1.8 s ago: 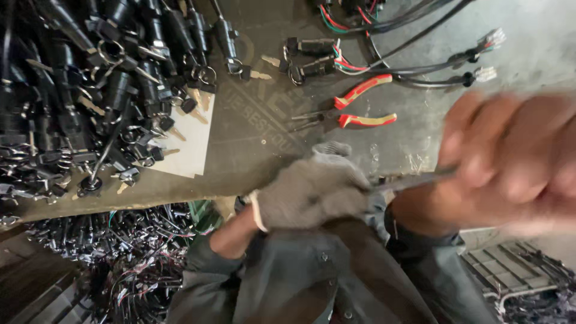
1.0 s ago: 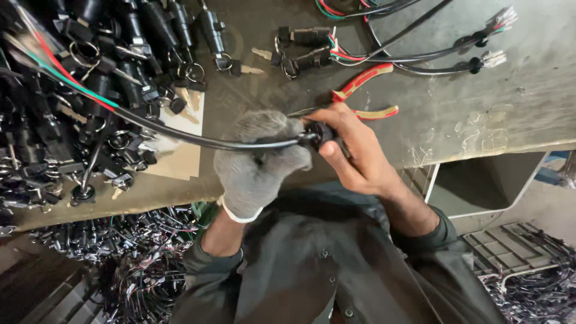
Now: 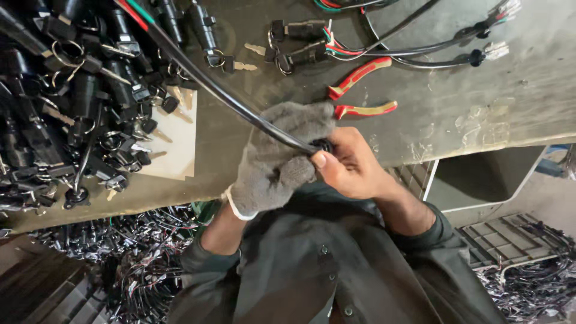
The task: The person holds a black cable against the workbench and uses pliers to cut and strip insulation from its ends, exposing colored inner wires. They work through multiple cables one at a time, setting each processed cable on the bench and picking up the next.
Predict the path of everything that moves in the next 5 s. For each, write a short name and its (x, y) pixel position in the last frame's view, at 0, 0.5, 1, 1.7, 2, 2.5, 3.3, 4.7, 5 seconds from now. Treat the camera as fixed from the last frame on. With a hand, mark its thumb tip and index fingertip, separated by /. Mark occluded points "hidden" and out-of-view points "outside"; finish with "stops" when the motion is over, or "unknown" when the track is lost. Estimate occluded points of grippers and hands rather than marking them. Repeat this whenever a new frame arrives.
red and yellow needle-nose pliers: (337, 102) (337, 102) (337, 102) (328, 144) (329, 140) (333, 146) (328, 144) (328, 138) (322, 123)
black key switch with cable: (248, 114) (257, 130) (244, 96) (361, 113) (354, 119) (347, 103) (367, 129) (341, 126) hidden
left hand: (315, 167)/(314, 135) (307, 176)/(313, 164) (265, 135)/(273, 107) (288, 172)/(290, 128) (301, 193)/(295, 125) (309, 163)/(283, 130) (311, 198)/(319, 136) (291, 186)/(285, 126) unknown
right hand: (318, 153)/(303, 145) (315, 179)/(292, 167) (311, 152)/(329, 90) (303, 143)/(324, 125) (297, 144)/(325, 126) (316, 146)/(333, 128) (289, 146)/(318, 128) (300, 138)/(320, 115) (351, 83)/(368, 48)

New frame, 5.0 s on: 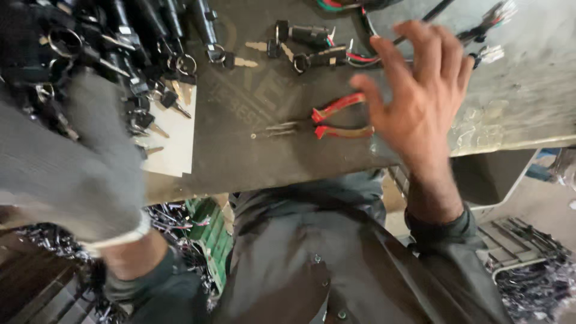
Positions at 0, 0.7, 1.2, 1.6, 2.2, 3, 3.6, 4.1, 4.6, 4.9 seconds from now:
black key switch with cable: (396, 41) (307, 117) (258, 203) (286, 178) (421, 222) (244, 144) (233, 117) (288, 81) (273, 161) (297, 103)
right hand: (349, 83)/(367, 49) (336, 121)/(310, 108) (263, 209)/(265, 188) (288, 187)/(305, 154) (566, 228)/(517, 244) (306, 153)/(305, 108) (326, 151)/(314, 126) (320, 143)/(315, 138) (316, 185)/(308, 182) (314, 165)/(298, 143)

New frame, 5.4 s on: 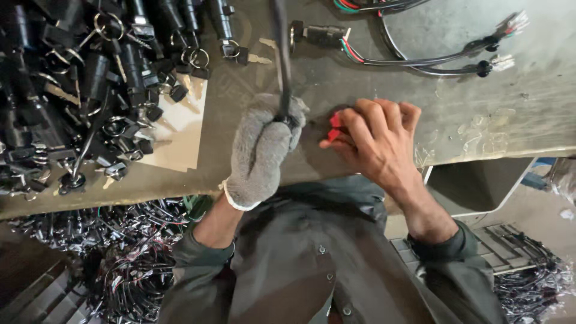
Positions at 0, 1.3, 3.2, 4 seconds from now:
red and yellow needle-nose pliers: (336, 127) (337, 141) (335, 115) (335, 115)
black key switch with cable: (285, 81) (348, 104) hidden hidden
black key switch with cable: (389, 5) hidden hidden (304, 168)
left hand: (283, 129)/(292, 123) (314, 164)/(292, 127) (273, 96)/(242, 39) (292, 141)/(299, 126)
right hand: (325, 144)/(343, 106) (310, 135)/(334, 129) unknown

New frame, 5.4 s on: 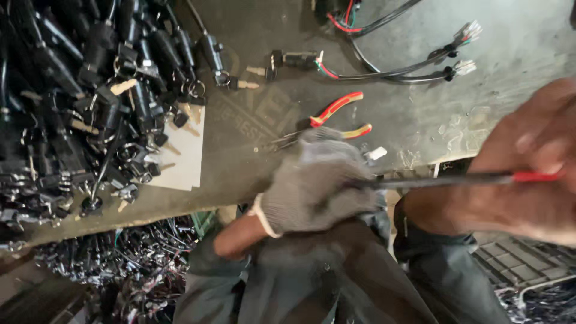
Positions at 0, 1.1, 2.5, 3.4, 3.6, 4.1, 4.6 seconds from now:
red and yellow needle-nose pliers: (318, 125) (318, 125) (318, 125) (318, 125) (326, 120) (323, 141) (329, 143)
black key switch with cable: (419, 182) (237, 150) (243, 142) (264, 97) (287, 96) (341, 121) (322, 117)
left hand: (371, 197)/(369, 176) (313, 166)/(302, 144) (321, 184)/(326, 151) (277, 147)/(285, 126) (286, 150)/(295, 136) (288, 169)/(286, 138) (313, 182)/(288, 131)
right hand: (550, 180)/(512, 138) (314, 167)/(310, 138) (318, 170)/(295, 153) (317, 170)/(325, 116) (323, 146)/(340, 108) (304, 150)/(319, 131) (319, 145)/(326, 129)

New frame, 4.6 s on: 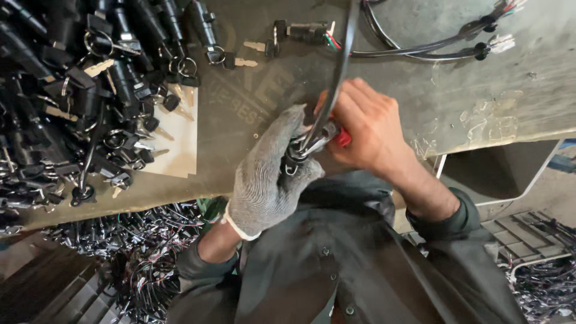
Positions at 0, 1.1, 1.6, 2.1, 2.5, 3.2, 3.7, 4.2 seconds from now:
red and yellow needle-nose pliers: (337, 133) (332, 138) (334, 106) stops
black key switch with cable: (329, 101) (369, 129) hidden hidden hidden hidden hidden hidden
black key switch with cable: (394, 52) (394, 52) (394, 52) (362, 103) (299, 149) (293, 148) (402, 148) (240, 150)
left hand: (317, 171)/(291, 118) (317, 193)/(328, 131) (195, 98)/(143, 49) (321, 162)/(325, 119) (280, 162)/(295, 148) (304, 201)/(322, 187) (335, 167)/(337, 159) (308, 151)/(292, 125)
right hand: (325, 128)/(333, 112) (295, 136)/(325, 126) (311, 127)/(330, 78) (332, 133)/(337, 117) (306, 160)/(285, 168) (333, 168)/(340, 124) (537, 122)/(503, 88) (319, 148)/(312, 118)

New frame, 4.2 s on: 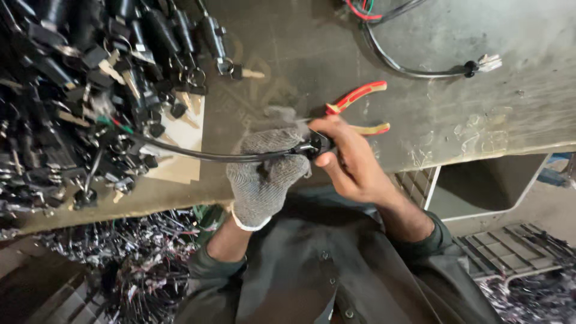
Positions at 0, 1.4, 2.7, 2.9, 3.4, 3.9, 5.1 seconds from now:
red and yellow needle-nose pliers: (337, 114) (337, 114) (339, 139) (336, 150) (332, 146) (343, 151) (330, 137)
black key switch with cable: (243, 157) (272, 156) (360, 122) (371, 127) (325, 109) (347, 110) (343, 106)
left hand: (309, 159)/(294, 135) (313, 199)/(323, 166) (294, 167)/(303, 138) (297, 169)/(302, 135) (318, 173)/(290, 128) (315, 161)/(301, 135) (307, 156)/(289, 103)
right hand: (320, 158)/(313, 128) (317, 190)/(295, 180) (323, 145)/(329, 124) (304, 147)/(334, 132) (325, 149)/(330, 127) (332, 144)/(345, 133) (317, 137)/(326, 114)

